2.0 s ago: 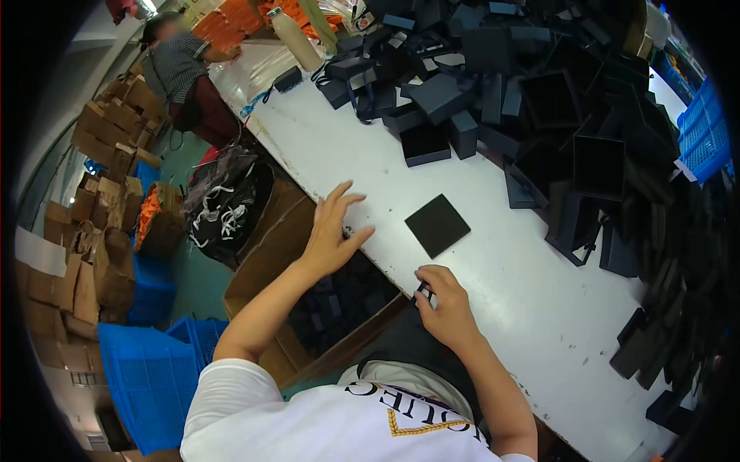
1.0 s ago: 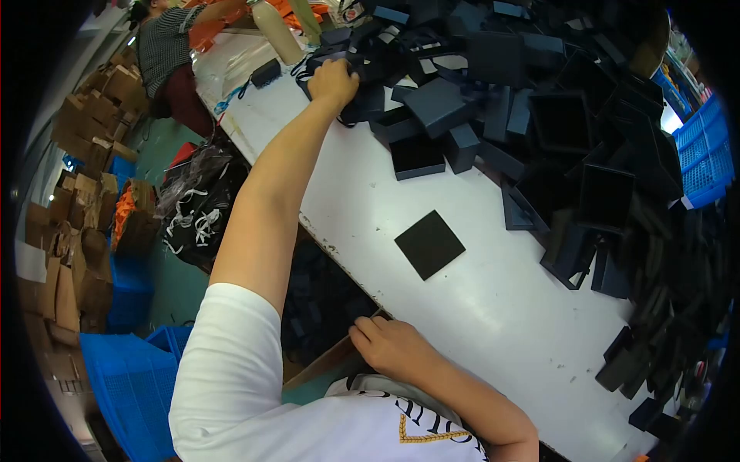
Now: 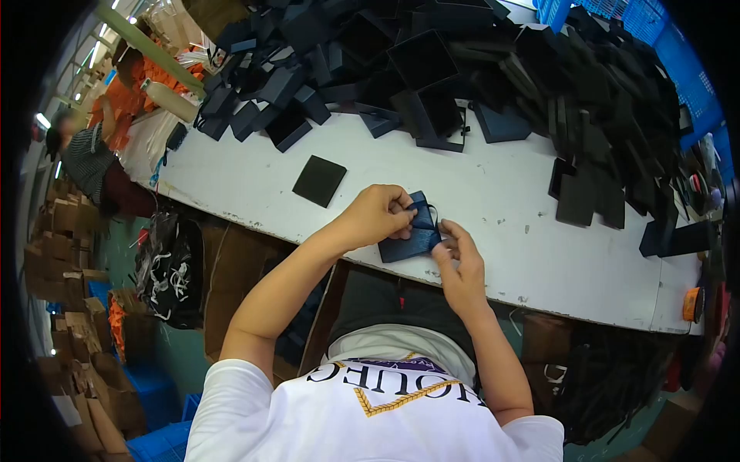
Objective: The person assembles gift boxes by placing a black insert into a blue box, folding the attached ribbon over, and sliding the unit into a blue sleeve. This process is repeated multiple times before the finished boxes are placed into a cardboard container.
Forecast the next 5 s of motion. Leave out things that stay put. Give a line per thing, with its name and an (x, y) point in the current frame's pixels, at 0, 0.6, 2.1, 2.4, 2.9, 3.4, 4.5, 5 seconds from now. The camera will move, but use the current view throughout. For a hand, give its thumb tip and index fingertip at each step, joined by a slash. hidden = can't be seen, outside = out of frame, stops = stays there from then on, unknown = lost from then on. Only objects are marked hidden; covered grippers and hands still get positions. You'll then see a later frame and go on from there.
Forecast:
blue sleeve with ribbon handles: (409, 230) (417, 217) (390, 244) (390, 242) (399, 268) (269, 293) hidden hidden
blue box tray with black insert: (441, 113) (440, 111) (445, 208) (431, 214) (408, 252) hidden hidden hidden
black foam insert: (413, 115) (413, 115) (413, 115) (413, 115) (413, 115) (412, 118) (449, 224) (446, 223)
blue box tray with white interior: (443, 134) (443, 134) (443, 134) (443, 134) (443, 134) (450, 126) (447, 228) (447, 232)
left hand: (411, 214)/(407, 218) (394, 219)/(407, 211) (381, 274)/(363, 260) (380, 269)/(361, 254) (400, 290)/(391, 253) (279, 308)/(245, 288) (430, 256)/(434, 188) (428, 261)/(438, 206)
right hand: (438, 249)/(441, 227) (432, 128)/(437, 119) (451, 237)/(448, 180) (440, 241)/(431, 183) (381, 288)/(390, 216) (410, 135)/(429, 110) (460, 209)/(449, 196) (459, 211)/(457, 193)

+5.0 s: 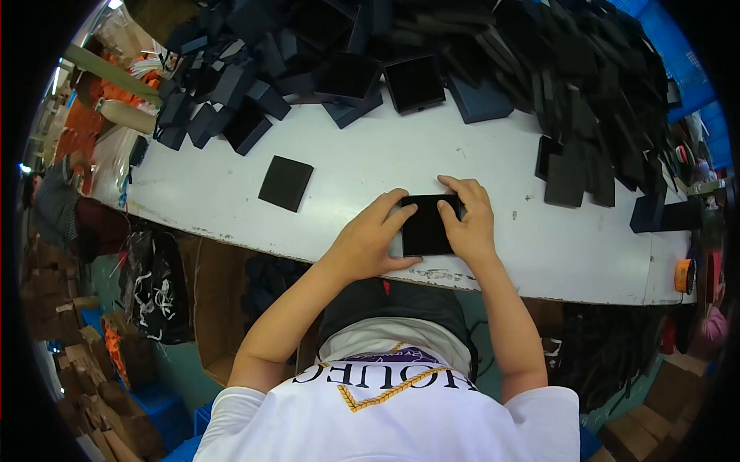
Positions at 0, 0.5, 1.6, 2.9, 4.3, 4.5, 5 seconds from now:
black foam insert: (429, 223) (424, 225) (468, 225) (494, 220) (441, 236) stops
blue box tray with white interior: (429, 225) (426, 226) (468, 226) (494, 220) (440, 236) stops
blue sleeve with ribbon handles: hidden hidden (348, 173) (349, 256) (348, 248) (340, 240) (344, 250)
left hand: (412, 260)/(418, 201) (408, 257)/(413, 199) (297, 149)/(348, 124) (360, 218)/(348, 210) (345, 285)/(343, 265) (344, 278)/(341, 239) (372, 217)/(372, 191)
right hand: (442, 203)/(437, 184) (454, 207)/(434, 189) (498, 211)/(491, 199) (482, 235)/(506, 196) (443, 271)/(477, 208) stops

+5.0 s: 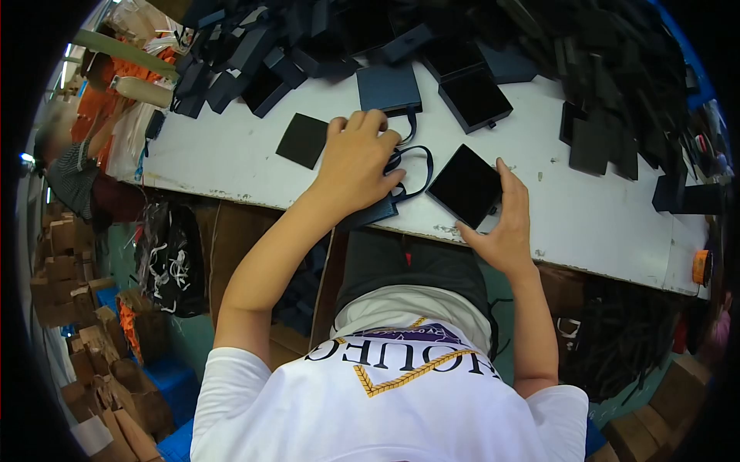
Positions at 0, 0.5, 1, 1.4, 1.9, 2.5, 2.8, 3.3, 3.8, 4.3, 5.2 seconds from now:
black foam insert: (466, 185) (469, 184) (449, 179) (408, 169) (408, 211) hidden hidden hidden hidden hidden hidden
blue box tray with white interior: (466, 186) (469, 185) (449, 181) (408, 170) (408, 212) (304, 239) hidden hidden hidden hidden hidden
blue sleeve with ribbon handles: (365, 202) (365, 198) (362, 191) (358, 204) (357, 219) (294, 242) hidden hidden hidden hidden hidden
blue sleeve with ribbon handles: (388, 88) (388, 88) (388, 88) (388, 88) (388, 88) (388, 88) (383, 96) (406, 156) (409, 171) (395, 165) (391, 169)
blue box tray with black insert: (475, 99) (475, 99) (475, 99) (475, 99) (475, 99) (475, 99) (475, 99) (475, 99) (472, 98) (454, 175) (401, 169)
left hand: (395, 169)/(395, 142) (377, 161)/(385, 152) (356, 238)/(332, 222) (358, 243)/(327, 240) (360, 253)/(337, 222) (319, 266)/(279, 251) (293, 258)/(261, 230) (437, 193)/(426, 119) (402, 154)/(401, 159) (373, 132)/(367, 139) (369, 146)/(373, 145)
right hand: (466, 223)/(500, 160) (465, 221)/(504, 160) (451, 218)/(487, 152) (420, 204)/(434, 135) (436, 240)/(406, 176) (331, 213)/(329, 153) (415, 111)/(408, 82) (436, 155)/(431, 132) (461, 127)/(492, 81) (453, 208)/(482, 147) (363, 196)/(407, 122)

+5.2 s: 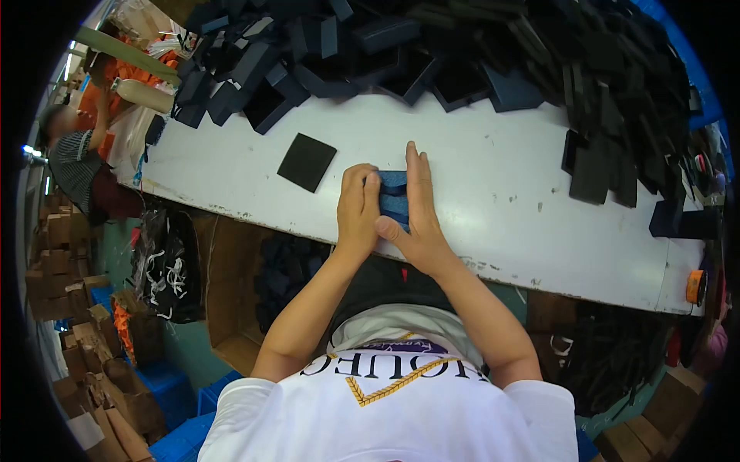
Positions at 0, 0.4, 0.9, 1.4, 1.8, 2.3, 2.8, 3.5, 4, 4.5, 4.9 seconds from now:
blue sleeve with ribbon handles: (393, 200) (279, 260) hidden hidden hidden hidden hidden hidden hidden hidden hidden
blue box tray with black insert: hidden hidden (413, 67) (363, 123) (402, 154) (402, 154) (402, 154) (402, 154) (394, 155) (401, 168) (375, 183)
blue sleeve with ribbon handles: hidden hidden (321, 79) (321, 79) (327, 107) (342, 189) (391, 251) (388, 246) (366, 249) (311, 235) (316, 229)
left hand: (372, 175)/(375, 172) (235, 251)/(247, 243) (313, 136)/(302, 109) (358, 158)/(346, 138) (332, 127)/(306, 92) (329, 227)/(341, 170) (383, 215)/(388, 177) (384, 260)/(366, 248) (377, 282)/(347, 256) (317, 267)/(291, 239) (330, 261)/(292, 239)
right hand: (365, 229)/(412, 153) (378, 109)/(387, 67) (440, 87)/(429, 83) (453, 120)/(438, 106) (434, 161)/(427, 145) (412, 271)/(405, 261) (408, 284)/(392, 261) (399, 281)/(390, 260) (429, 190)/(402, 159) (417, 180)/(371, 133) (389, 217)/(350, 139)

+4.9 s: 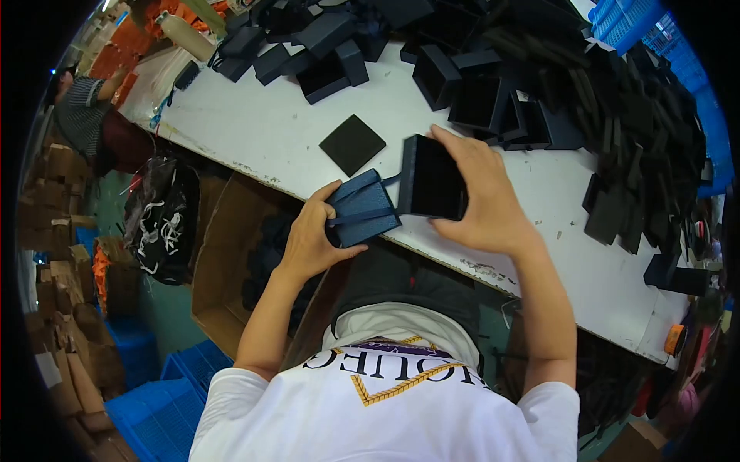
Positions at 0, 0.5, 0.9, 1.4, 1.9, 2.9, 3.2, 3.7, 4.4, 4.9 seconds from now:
black foam square: (351, 144) (351, 144) (351, 144) (351, 144) (413, 119) (452, 161) stops
blue box tray with black insert: (432, 178) (412, 171) (412, 205) (358, 222) hidden hidden hidden hidden hidden hidden
blue sleeve with ribbon handles: (362, 209) (366, 206) (366, 210) (342, 221) hidden hidden hidden hidden hidden hidden
blue box tray with black insert: hidden hidden hidden hidden hidden (431, 100) (453, 102) (530, 222) (528, 246) (494, 220)
blue sleeve with ribbon handles: hidden hidden hidden hidden hidden hidden (319, 17) (314, 110) (338, 168) (345, 172)
left hand: (360, 245)/(331, 214) (364, 244)/(336, 223) (360, 251)/(336, 218) (362, 258)/(332, 233) (281, 135)/(257, 110) (360, 54)/(355, 35) (317, 23)/(319, 13) (302, 145)/(299, 132) (329, 146)/(316, 156) (324, 147)/(334, 135)
right hand: (445, 212)/(436, 130) (421, 198)/(423, 130) (427, 228)/(400, 168) (329, 227)/(336, 161) (417, 145)/(408, 117) (439, 121)/(451, 107) (472, 118)/(467, 105) (514, 254)/(522, 236) (561, 270)/(546, 234) (519, 214)/(520, 207)

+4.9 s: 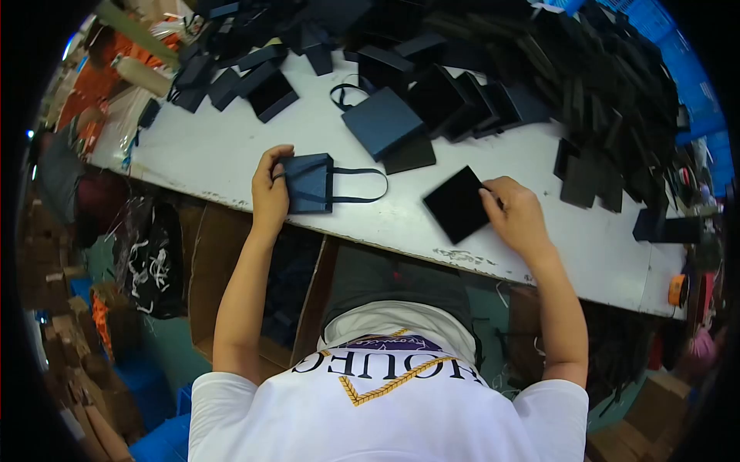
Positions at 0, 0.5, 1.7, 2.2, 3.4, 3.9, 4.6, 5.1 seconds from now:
blue box tray with black insert: (460, 204) (390, 200) (389, 222) (388, 224) (379, 325) (427, 322) (440, 231) (405, 217)
blue sleeve with ribbon handles: (306, 184) (356, 283) (377, 289) (380, 296) (382, 380) (414, 379) (433, 291) (408, 268)
left hand: (282, 162)/(289, 149) (366, 246)/(358, 203) (385, 253)/(374, 228) (393, 263)/(374, 232) (372, 359)/(354, 329) (416, 356)/(389, 350) (433, 261)/(410, 246) (403, 246)/(378, 232)
right hand: (485, 194)/(485, 187) (424, 189)/(423, 173) (483, 221)/(471, 232) (440, 261)/(436, 223) (459, 412)/(463, 406) (450, 343)/(454, 331) (494, 299)/(488, 300) (437, 280)/(430, 269)

